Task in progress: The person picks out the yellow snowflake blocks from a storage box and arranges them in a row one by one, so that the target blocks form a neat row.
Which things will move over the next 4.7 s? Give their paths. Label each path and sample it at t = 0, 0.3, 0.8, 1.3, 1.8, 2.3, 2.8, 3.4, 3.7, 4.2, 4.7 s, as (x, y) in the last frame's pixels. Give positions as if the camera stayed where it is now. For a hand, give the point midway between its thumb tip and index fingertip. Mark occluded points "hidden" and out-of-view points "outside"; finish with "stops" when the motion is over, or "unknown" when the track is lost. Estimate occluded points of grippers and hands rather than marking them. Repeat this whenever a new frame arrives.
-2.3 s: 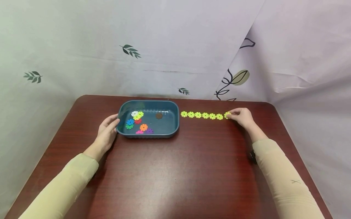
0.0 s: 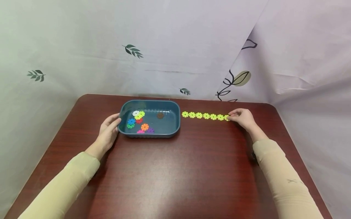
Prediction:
right hand: (227, 116) (228, 115) (230, 111) (226, 103) (215, 101) (202, 99) (188, 100) (174, 107) (167, 109) (154, 109) (143, 111)

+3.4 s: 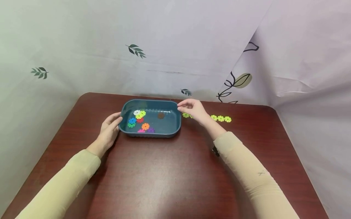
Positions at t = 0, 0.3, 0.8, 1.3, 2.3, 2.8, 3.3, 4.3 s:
right hand: (175, 107) (169, 109) (156, 109) (144, 110) (135, 115) (136, 115) stops

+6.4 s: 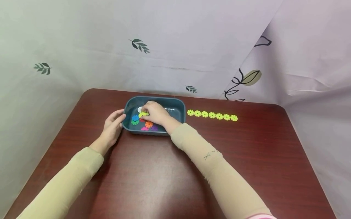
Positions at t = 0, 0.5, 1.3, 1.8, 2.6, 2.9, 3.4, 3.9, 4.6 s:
yellow snowflake block: (142, 114) (143, 115) (143, 116) (142, 114) (154, 112) (158, 110) (166, 107) (179, 105) (197, 103)
right hand: (137, 115) (138, 116) (137, 115) (138, 112) (150, 109) (154, 107) (164, 104) (177, 102) (196, 100)

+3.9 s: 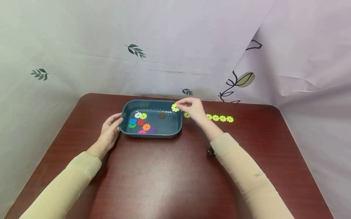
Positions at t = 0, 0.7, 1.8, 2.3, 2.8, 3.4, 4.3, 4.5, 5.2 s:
yellow snowflake block: (175, 107) (193, 105) (219, 107) (230, 111) (239, 114) (240, 118) stops
right hand: (174, 104) (192, 102) (220, 104) (231, 108) (239, 112) (241, 116) stops

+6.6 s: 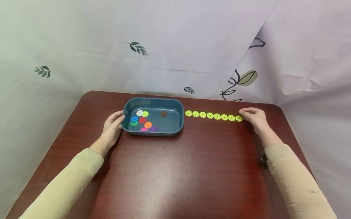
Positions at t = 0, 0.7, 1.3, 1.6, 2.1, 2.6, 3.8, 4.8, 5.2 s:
right hand: (239, 111) (225, 105) (207, 106) (196, 107) (179, 107) (165, 105) (141, 111) (140, 114) (139, 114)

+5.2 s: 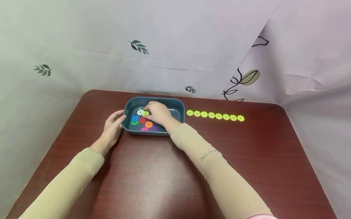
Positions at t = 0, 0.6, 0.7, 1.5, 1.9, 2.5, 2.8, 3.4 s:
yellow snowflake block: (146, 113) (146, 113) (146, 114) (145, 115) (146, 112) (151, 110) (159, 106) (179, 98)
right hand: (140, 114) (139, 113) (140, 113) (140, 115) (140, 113) (145, 108) (153, 104) (174, 95)

